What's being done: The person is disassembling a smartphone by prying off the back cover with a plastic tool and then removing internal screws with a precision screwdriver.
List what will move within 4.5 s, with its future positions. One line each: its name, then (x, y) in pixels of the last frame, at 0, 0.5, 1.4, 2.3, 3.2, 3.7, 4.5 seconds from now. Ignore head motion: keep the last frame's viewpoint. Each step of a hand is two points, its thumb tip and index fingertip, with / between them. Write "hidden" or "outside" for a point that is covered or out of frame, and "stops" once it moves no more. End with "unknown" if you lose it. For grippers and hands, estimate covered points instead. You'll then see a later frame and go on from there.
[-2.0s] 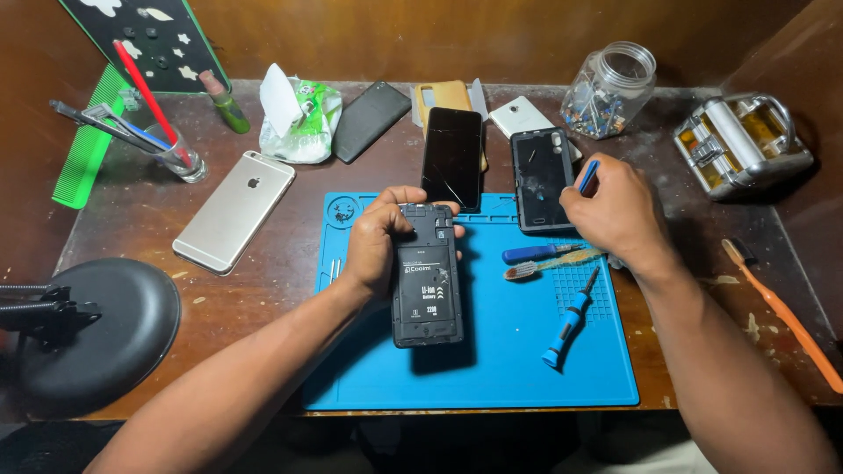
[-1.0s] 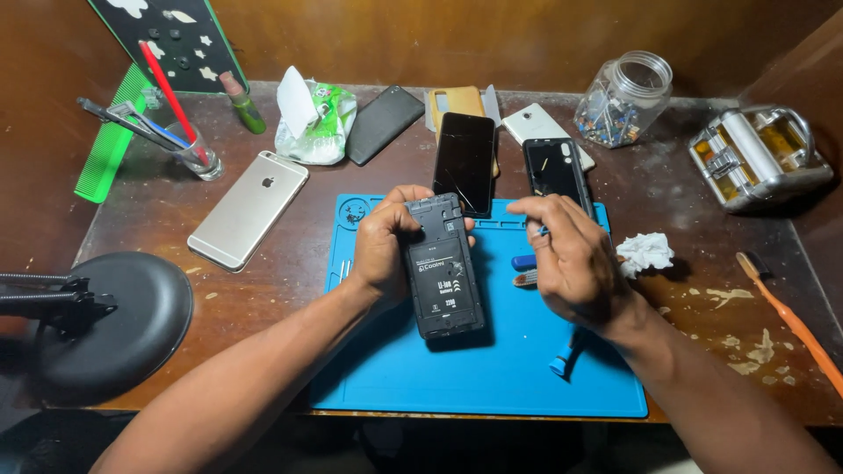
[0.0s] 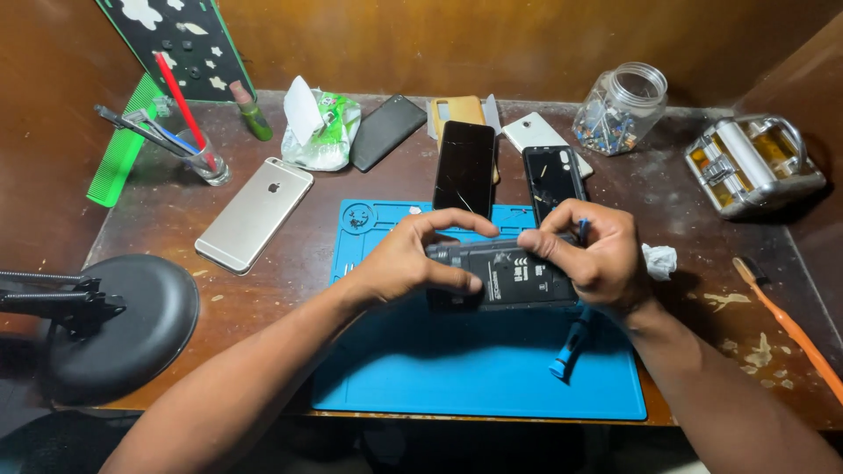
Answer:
black smartphone with open back: (503, 275) (488, 297) (477, 308) (483, 312) (485, 316) stops
black phone battery: (516, 278) (496, 287) (479, 293) (486, 295) (487, 298) (493, 309) (488, 303)
blue plastic pry tool: (582, 232) (585, 194) (517, 243) (525, 257) (514, 270) (529, 256) (525, 264)
left hand: (481, 295)/(494, 231) (502, 301)/(497, 292) (480, 282)/(482, 269) (484, 288)/(487, 268) (490, 298)/(486, 292) (496, 306)/(488, 308) (491, 298)/(489, 298)
right hand: (519, 232)/(537, 247) (579, 198)/(559, 194) (522, 244)/(509, 236) (524, 262)/(514, 255) (520, 281)/(520, 274) (530, 257)/(523, 256) (521, 266)/(524, 259)

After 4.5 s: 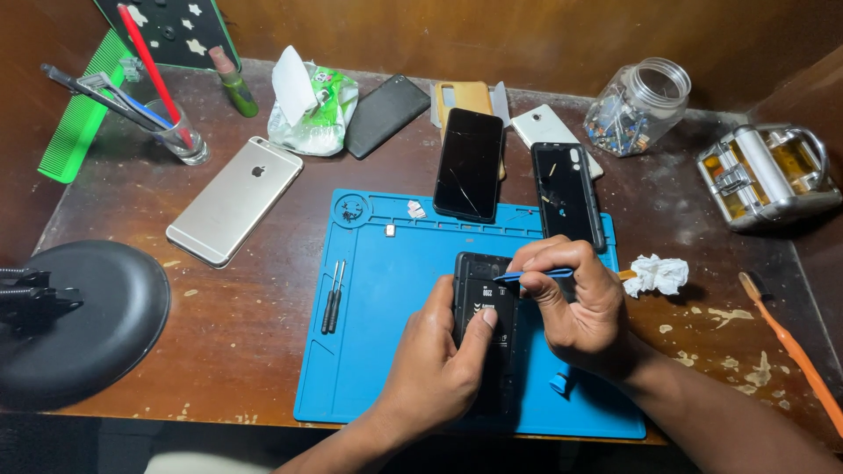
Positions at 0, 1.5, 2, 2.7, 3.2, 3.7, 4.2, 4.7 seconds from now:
black smartphone with open back: (485, 334) (493, 342) (497, 348) (492, 345) stops
black phone battery: (489, 313) (497, 322) (502, 330) (497, 324) (495, 322) (496, 323) (501, 331) (495, 325)
blue plastic pry tool: (533, 275) (541, 274) (539, 278) (544, 285) (557, 287) (540, 287) (536, 276) (542, 280)
left hand: (493, 309)/(489, 308) (502, 322)/(491, 325) (506, 331)/(489, 334) (503, 324)/(493, 325) (498, 320)/(498, 318) (501, 322)/(494, 325) (504, 330)/(491, 339) (501, 322)/(499, 322)
right hand: (529, 277)/(531, 269) (531, 267)/(531, 273) (523, 273)/(526, 283) (533, 281)/(531, 282) (551, 286)/(551, 283) (528, 286)/(525, 286) (523, 267)/(527, 282) (533, 271)/(533, 280)

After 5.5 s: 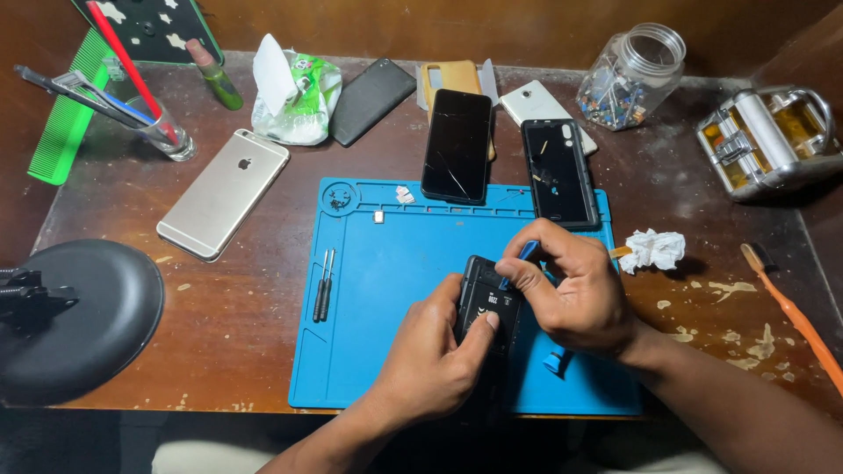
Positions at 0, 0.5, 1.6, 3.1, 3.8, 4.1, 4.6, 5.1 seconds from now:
black phone battery: (491, 316) (497, 322) (482, 308) (479, 304) (478, 303) (477, 304) (487, 312) (484, 309)
left hand: (492, 315)/(483, 320) (496, 319)/(488, 326) (485, 306)/(479, 311) (480, 297)/(488, 279) (484, 300)/(480, 300) (484, 301)/(480, 302) (492, 310)/(481, 318) (489, 304)/(480, 311)
right hand: (502, 259)/(508, 267) (508, 257)/(511, 269) (503, 276)/(503, 274) (517, 262)/(513, 256) (523, 256)/(520, 255) (512, 264)/(511, 261) (506, 259)/(512, 274) (522, 243)/(519, 264)

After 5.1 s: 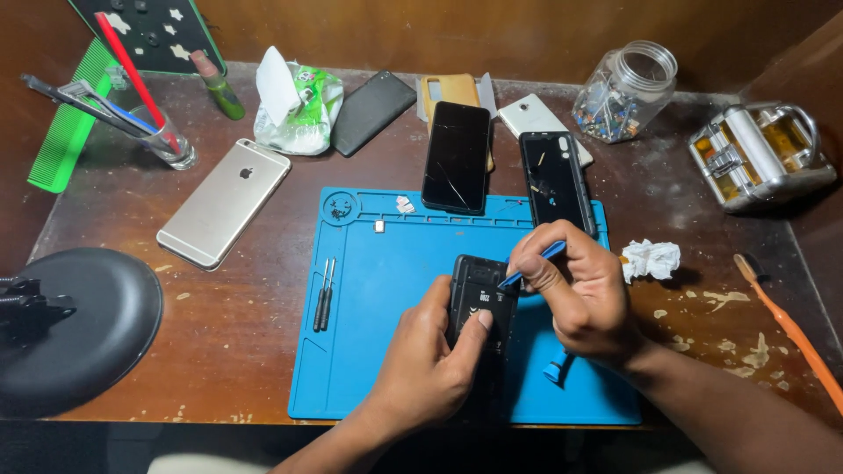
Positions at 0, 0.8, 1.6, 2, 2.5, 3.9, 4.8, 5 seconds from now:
blue plastic pry tool: (532, 263) (520, 274) (539, 269) (531, 269) (509, 266) (528, 275) hidden hidden
left hand: (489, 312)/(479, 320) (490, 318)/(476, 328) (485, 311)/(487, 304) (481, 306)/(488, 288) (473, 300)/(479, 279) (484, 310)/(481, 311) (489, 320)/(474, 329) (489, 321)/(483, 322)
right hand: (522, 253)/(519, 273) (504, 271)/(509, 283) (530, 264)/(526, 272) (523, 273)/(521, 270) (506, 271)/(501, 263) (502, 273)/(511, 281) (498, 287)/(514, 293) (500, 289)/(516, 294)

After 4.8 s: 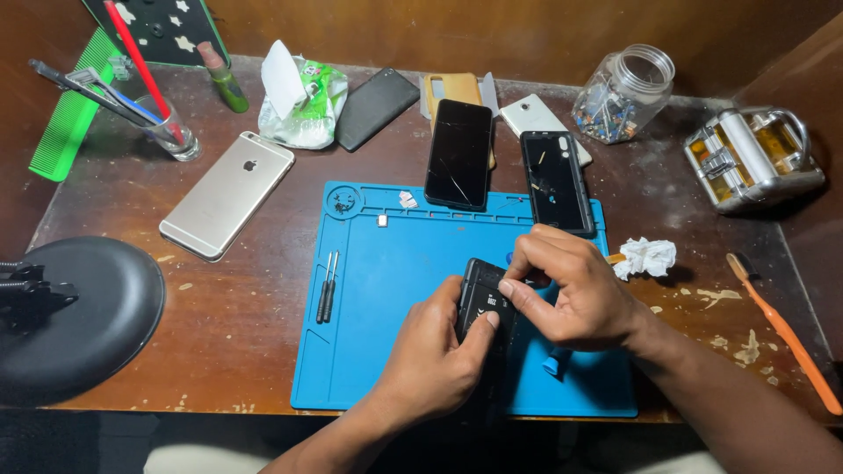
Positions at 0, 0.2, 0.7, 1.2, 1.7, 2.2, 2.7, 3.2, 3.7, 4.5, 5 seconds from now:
black smartphone with open back: (485, 337) (484, 337) (482, 337) (478, 335) (474, 334) (469, 323) (461, 316) (456, 315) (466, 315) (457, 309) (432, 252)
black phone battery: (490, 319) (490, 319) (491, 318) (489, 318) (486, 319) (520, 284) (554, 185) (564, 204) stops
blue plastic pry tool: hidden hidden (534, 277) (529, 271) (527, 272) (563, 239) (621, 177) (621, 181) (610, 181) (515, 261) (529, 270)
left hand: (492, 315)/(478, 324) (493, 316)/(487, 317) (494, 306)/(490, 301) (462, 280)/(478, 307) (460, 277)/(482, 300) (447, 270)/(483, 278) (440, 271)/(467, 268) (436, 269)/(464, 258) (440, 274)/(455, 253) (457, 274)/(465, 252) (433, 271)/(410, 226)
right hand: (502, 282)/(518, 288) (505, 285)/(520, 290) (512, 278)/(519, 283) (513, 281)/(513, 276) (513, 284)/(515, 274) (550, 250)/(555, 237) (585, 166)/(596, 162) (586, 185)/(593, 177) (583, 184)/(591, 185) (523, 262)/(504, 253) (526, 257)/(502, 254)

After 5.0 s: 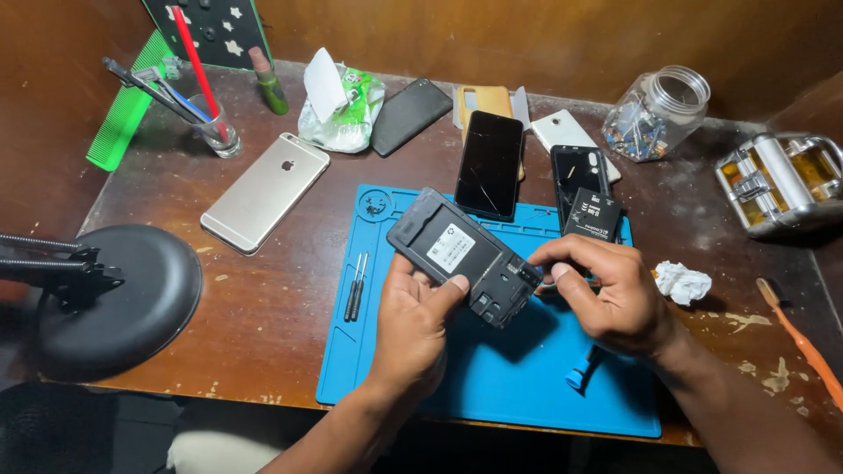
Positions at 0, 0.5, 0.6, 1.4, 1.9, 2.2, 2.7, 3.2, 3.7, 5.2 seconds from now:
black smartphone with open back: (465, 258) (536, 267) (541, 284) (530, 319) (522, 310) (485, 286) (446, 261) (480, 280) (484, 285) (502, 318)
blue plastic pry tool: (561, 282) (579, 274) (582, 273) (611, 261) (593, 241) (582, 230) (617, 210) (599, 261) (583, 309) (583, 309)
light blue precision screwdriver: (587, 358) (587, 358) (587, 358) (587, 358) (587, 358) (587, 358) (587, 358) (587, 358) (587, 358) (637, 308)
left hand: (465, 277)/(443, 232) (503, 300)/(516, 290) (522, 326)/(526, 296) (515, 360)/(529, 267) (507, 344)/(507, 255) (480, 292)/(466, 239) (431, 257)/(427, 212) (421, 239)/(480, 239) (429, 240)/(488, 242) (504, 312)/(505, 264)
right hand: (559, 268)/(534, 264) (594, 218)/(586, 213) (579, 224)/(575, 223) (560, 236)/(542, 240) (573, 230)/(544, 230) (572, 234)/(578, 206) (624, 218)/(598, 197) (596, 324)/(560, 308) (637, 357)/(585, 346) (648, 317)/(708, 296)

